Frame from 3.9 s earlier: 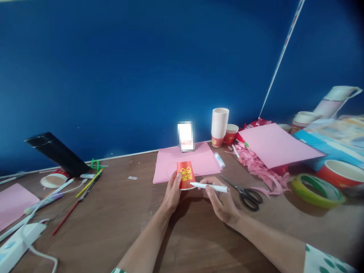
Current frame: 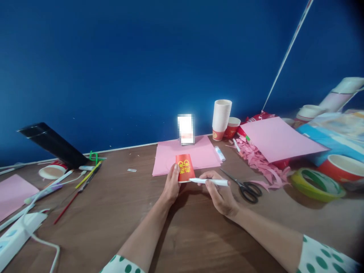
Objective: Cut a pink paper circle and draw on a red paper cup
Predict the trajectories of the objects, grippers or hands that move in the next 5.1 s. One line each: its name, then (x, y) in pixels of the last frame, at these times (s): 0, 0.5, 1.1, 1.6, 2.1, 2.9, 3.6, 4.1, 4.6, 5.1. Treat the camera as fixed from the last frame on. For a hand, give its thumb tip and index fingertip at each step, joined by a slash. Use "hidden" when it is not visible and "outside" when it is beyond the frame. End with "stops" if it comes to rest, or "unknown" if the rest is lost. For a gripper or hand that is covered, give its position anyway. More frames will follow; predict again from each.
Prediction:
right hand: (207, 180)/(201, 181) (209, 177)/(204, 179) (208, 177)/(202, 180) (209, 176)/(203, 176) (204, 178)/(201, 175) (206, 179)/(202, 172) (203, 186)/(195, 181) (204, 184)/(197, 181) (204, 184)/(196, 180) (206, 183)/(199, 179)

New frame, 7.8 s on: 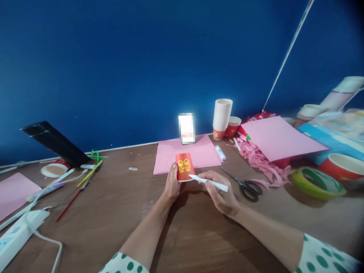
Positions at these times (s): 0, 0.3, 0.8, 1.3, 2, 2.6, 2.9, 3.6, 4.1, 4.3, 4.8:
right hand: (207, 182)/(199, 179) (207, 182)/(200, 180) (206, 182)/(198, 178) (206, 181)/(199, 178) (206, 180)/(199, 180) (206, 177)/(201, 178) (210, 172)/(204, 174) (211, 178)/(205, 173) (207, 179)/(202, 173) (207, 179)/(202, 174) (205, 183)/(199, 176)

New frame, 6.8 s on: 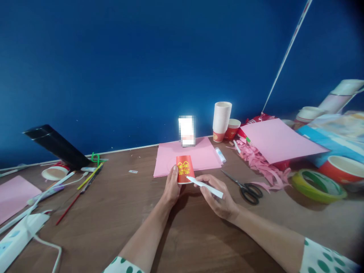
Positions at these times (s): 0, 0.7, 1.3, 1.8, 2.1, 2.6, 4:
white marker pen: (205, 187) (205, 189) (204, 188) (207, 185) (206, 186) (207, 185) (211, 181)
right hand: (203, 188)/(197, 182) (202, 189)/(197, 186) (202, 188)/(195, 185) (204, 185)/(198, 182) (204, 186)/(198, 182) (204, 184)/(198, 182) (208, 177)/(205, 179)

